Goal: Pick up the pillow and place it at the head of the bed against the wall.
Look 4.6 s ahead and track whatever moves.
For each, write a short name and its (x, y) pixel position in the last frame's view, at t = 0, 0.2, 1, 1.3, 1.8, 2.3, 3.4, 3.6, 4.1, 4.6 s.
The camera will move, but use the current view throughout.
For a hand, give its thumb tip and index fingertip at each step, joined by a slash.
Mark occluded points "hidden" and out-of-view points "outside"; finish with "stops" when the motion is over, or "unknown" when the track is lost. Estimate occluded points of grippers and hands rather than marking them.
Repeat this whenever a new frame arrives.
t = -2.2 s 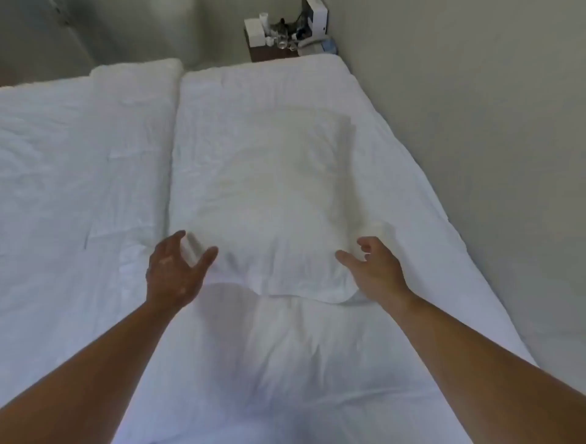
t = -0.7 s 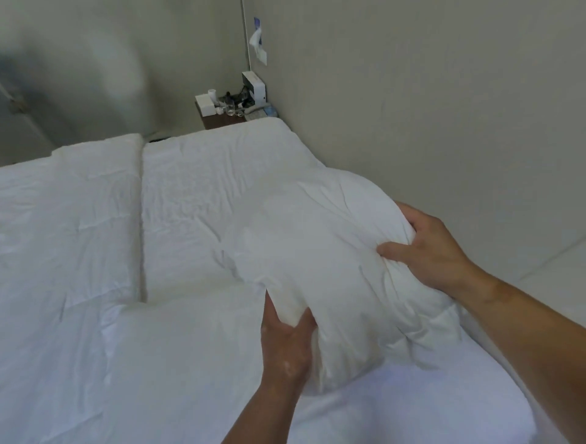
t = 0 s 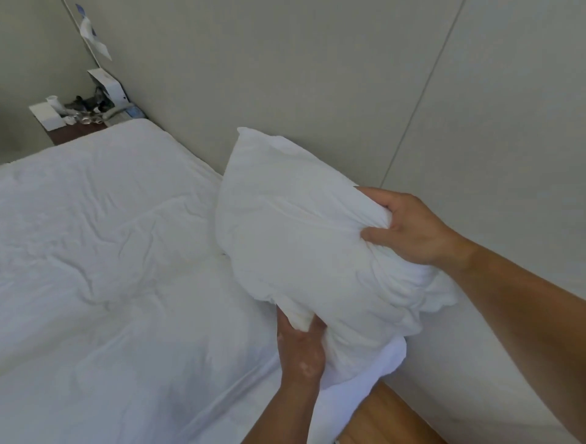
white pillow: (316, 252) (328, 256) (340, 276) (330, 276) (322, 280) (323, 247) (311, 248) (313, 249) (240, 233) (240, 233)
left hand: (326, 311)/(287, 285) (342, 322)/(308, 298) (317, 222)/(313, 183) (289, 215)/(311, 184) (272, 209)/(280, 194) (267, 181)/(272, 165) (260, 183)/(268, 166) (269, 185)/(278, 163) (251, 174)/(252, 141) (202, 354)/(180, 328)
right hand: (361, 236)/(348, 188) (376, 254)/(365, 215) (407, 310)/(397, 266) (402, 314)/(409, 269) (397, 313)/(404, 293) (415, 279)/(420, 263) (394, 283)/(407, 266) (390, 285)/(406, 267) (392, 290)/(406, 254) (318, 335)/(319, 301)

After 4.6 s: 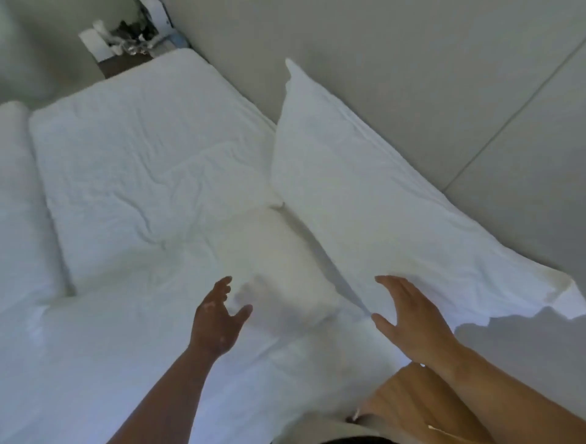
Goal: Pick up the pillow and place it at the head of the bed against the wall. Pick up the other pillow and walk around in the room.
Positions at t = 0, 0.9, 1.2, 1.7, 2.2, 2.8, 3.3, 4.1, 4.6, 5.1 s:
white pillow: (179, 320) (179, 320) (179, 320) (164, 332) (162, 347) outside outside hidden hidden hidden
left hand: (252, 312)/(231, 283) (181, 391)/(178, 411) (166, 358)/(192, 379) (178, 349)/(184, 372) (155, 378)/(169, 383) outside unknown
right hand: (374, 313)/(378, 278) (204, 322)/(207, 290) (155, 292)/(160, 260) (160, 285)/(170, 261) (144, 307)/(146, 282) outside/(53, 390) outside unknown

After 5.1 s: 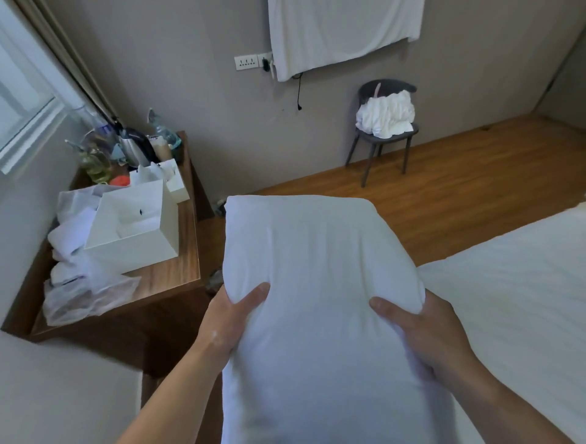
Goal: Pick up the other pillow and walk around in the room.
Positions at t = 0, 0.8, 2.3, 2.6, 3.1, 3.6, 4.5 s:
white pillow: (322, 320) (333, 159) (516, 83) (561, 69) outside outside outside
left hand: (269, 278)/(253, 271) (310, 125)/(303, 131) (509, 63)/(501, 72) (556, 48)/(550, 61) outside outside outside
right hand: (373, 303)/(386, 296) (362, 148)/(371, 150) (543, 74)/(557, 81) outside outside outside outside

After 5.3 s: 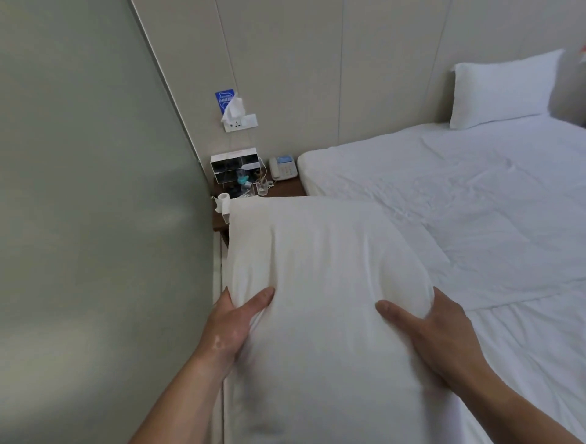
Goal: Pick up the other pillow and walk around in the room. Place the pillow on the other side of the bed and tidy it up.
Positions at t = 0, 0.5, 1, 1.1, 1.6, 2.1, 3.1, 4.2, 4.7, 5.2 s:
white pillow: (330, 320) (305, 190) (307, 146) (305, 139) (315, 116) (351, 103) (364, 141) (354, 141) (353, 139) (345, 113)
left hand: (272, 289)/(259, 281) (271, 170)/(262, 173) (284, 133)/(277, 131) (283, 127)/(277, 125) (300, 106)/(299, 109) (342, 85)/(342, 91) (366, 125)/(366, 127) (338, 136)/(334, 144) (334, 139)/(333, 144) (331, 109)/(331, 106)
right hand: (381, 306)/(399, 296) (336, 179)/(350, 179) (331, 135)/(344, 136) (329, 129)/(341, 131) (336, 112)/(347, 114) (373, 97)/(384, 100) (377, 140)/(383, 147) (375, 131)/(371, 128) (373, 129)/(375, 128) (378, 102)/(383, 99)

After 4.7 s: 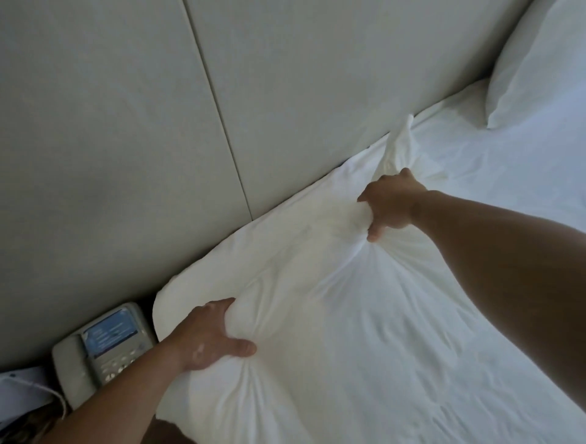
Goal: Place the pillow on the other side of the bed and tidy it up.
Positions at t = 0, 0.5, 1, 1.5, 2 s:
white pillow: (316, 302) (286, 283) (268, 217) stops
left hand: (259, 354)/(251, 316) (215, 294)/(207, 251) (212, 230)/(191, 168) (189, 218)/(184, 196) (185, 224)/(150, 207)
right hand: (367, 240)/(364, 214) (406, 190)/(420, 167) (378, 153)/(374, 104) (383, 144)/(375, 100) (372, 156)/(372, 100)

